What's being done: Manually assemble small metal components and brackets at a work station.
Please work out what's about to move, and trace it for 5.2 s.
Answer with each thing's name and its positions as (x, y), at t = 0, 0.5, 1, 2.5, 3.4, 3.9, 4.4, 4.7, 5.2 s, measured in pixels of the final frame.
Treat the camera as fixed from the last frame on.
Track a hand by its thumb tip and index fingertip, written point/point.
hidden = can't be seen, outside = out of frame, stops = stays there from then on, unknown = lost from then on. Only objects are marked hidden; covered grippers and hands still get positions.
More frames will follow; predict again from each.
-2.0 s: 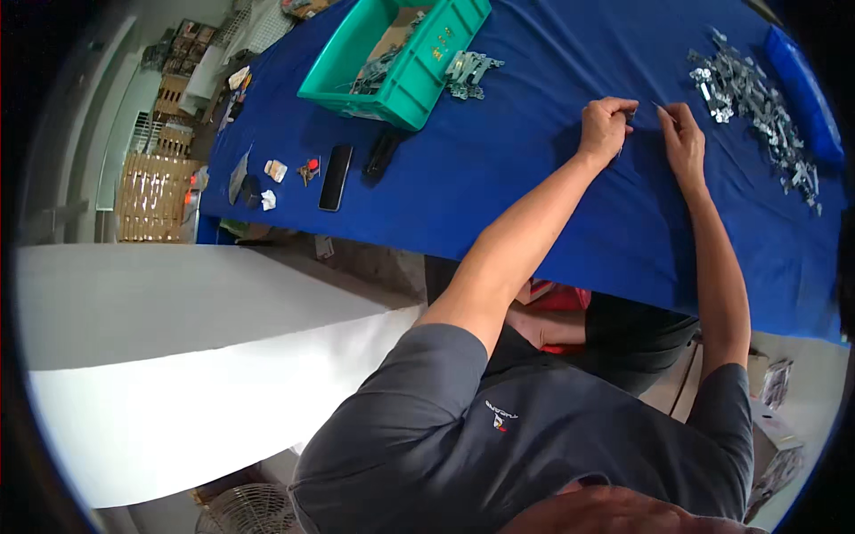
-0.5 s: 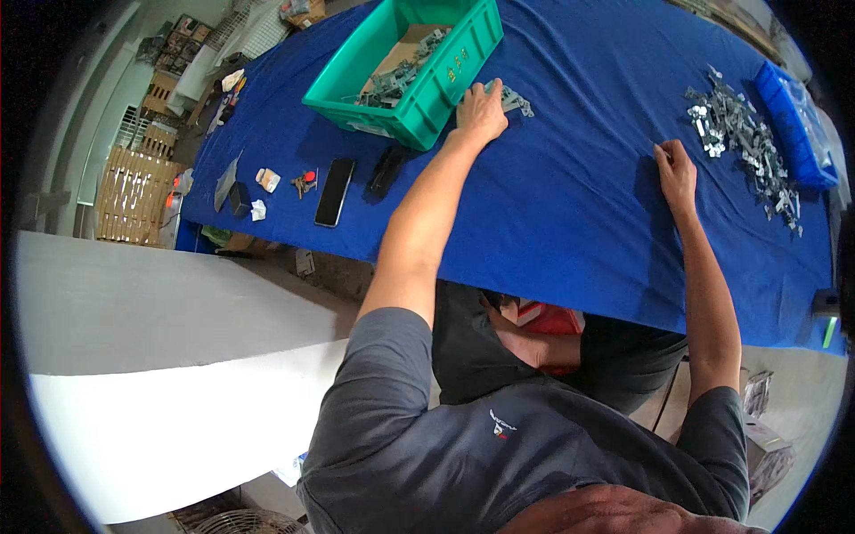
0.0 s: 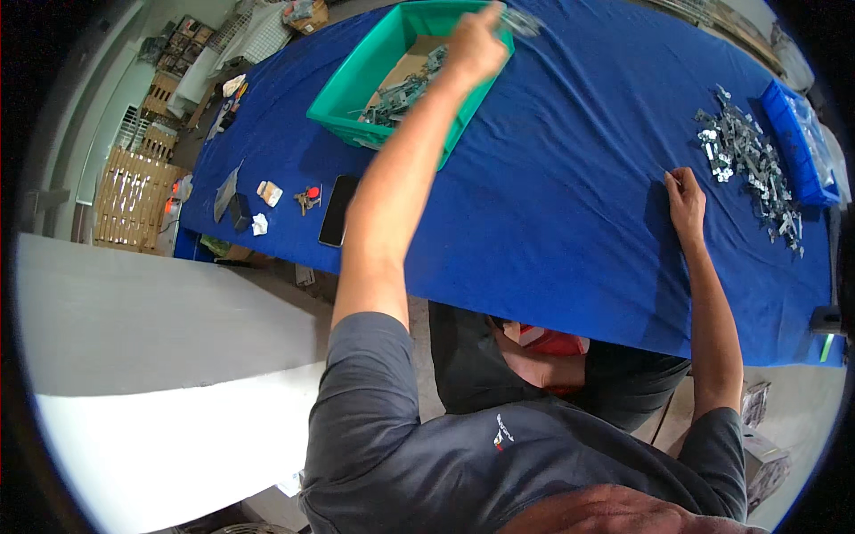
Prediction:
thin metal pin tool: (669, 175) (672, 181) (647, 164) (631, 161) (645, 167) (649, 168) (655, 174) stops
long silver metal hinge bracket: hidden hidden hidden (667, 104) (605, 176) (615, 180) (620, 185) stops
left hand: (493, 32)/(507, 15) (394, 50)/(379, 37) outside (664, 73)/(671, 75) (619, 160)/(612, 144) (621, 157)/(629, 150) (634, 169)/(636, 158) stops
right hand: (668, 175)/(674, 177) (659, 169)/(664, 171) (646, 167)/(651, 168) (634, 166)/(639, 167) (644, 166)/(648, 167) (649, 171)/(652, 171) (649, 174)/(655, 174) (653, 171)/(659, 171) (656, 174)/(662, 173)

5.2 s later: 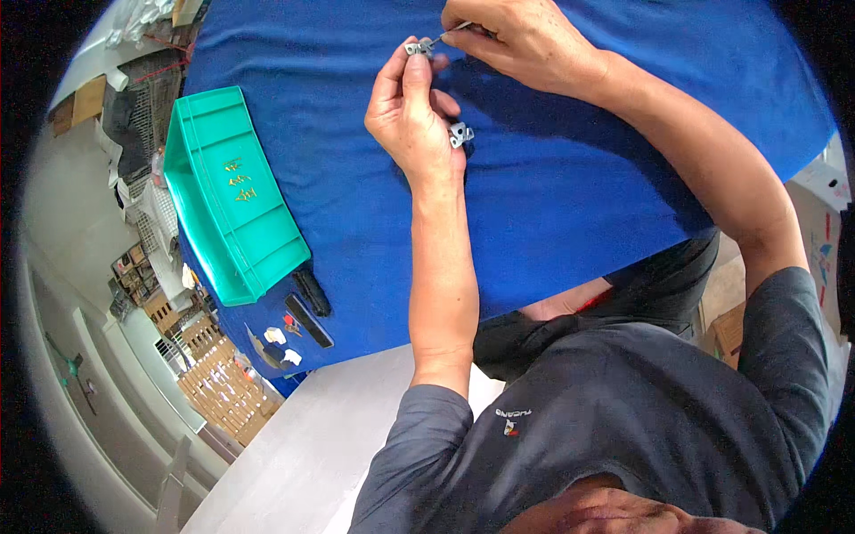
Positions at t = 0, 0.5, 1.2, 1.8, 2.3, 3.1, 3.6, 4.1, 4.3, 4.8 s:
thin metal pin tool: (456, 28) (457, 33) (459, 31) (455, 32) (430, 46) stops
long silver metal hinge bracket: (441, 93) (440, 94) (440, 93) (442, 94) (434, 100) (424, 98) (430, 99) stops
left hand: (421, 55)/(417, 40) (419, 56)/(408, 40) (420, 57)/(408, 41) (422, 55)/(411, 41) (416, 66)/(403, 51) (402, 65)/(394, 52) (405, 69)/(397, 54) (412, 69)/(404, 52) stops
right hand: (456, 37)/(464, 24) (453, 40)/(463, 28) (455, 39)/(471, 28) (453, 40)/(459, 27) (436, 50)/(469, 44) (430, 62)/(454, 50) (433, 58)/(450, 44) (433, 60)/(458, 44) stops

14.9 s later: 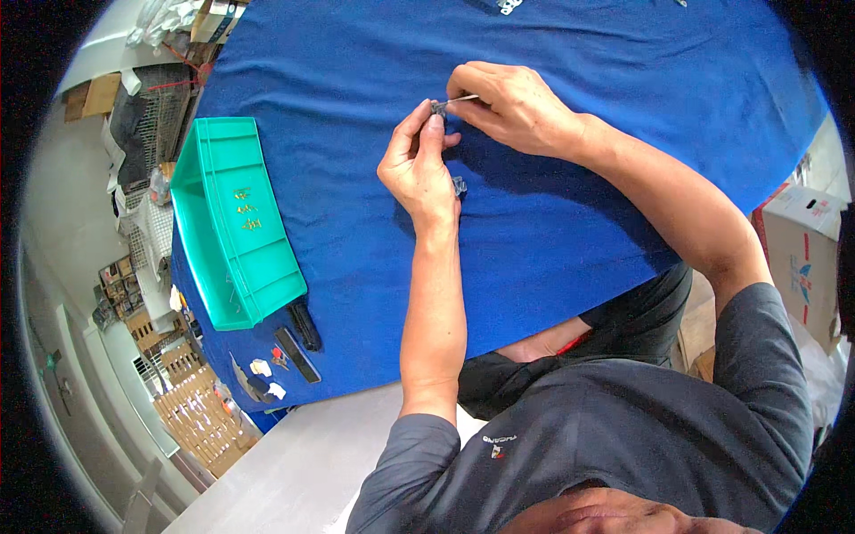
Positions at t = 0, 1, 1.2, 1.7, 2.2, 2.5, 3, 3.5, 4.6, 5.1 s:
long silver metal hinge bracket: (449, 148) (426, 154) (436, 150) (443, 153) stops
left hand: (437, 117)/(428, 101) (393, 118)/(393, 101) (414, 114)/(412, 98) (426, 114)/(417, 98) (430, 116)/(419, 100) stops

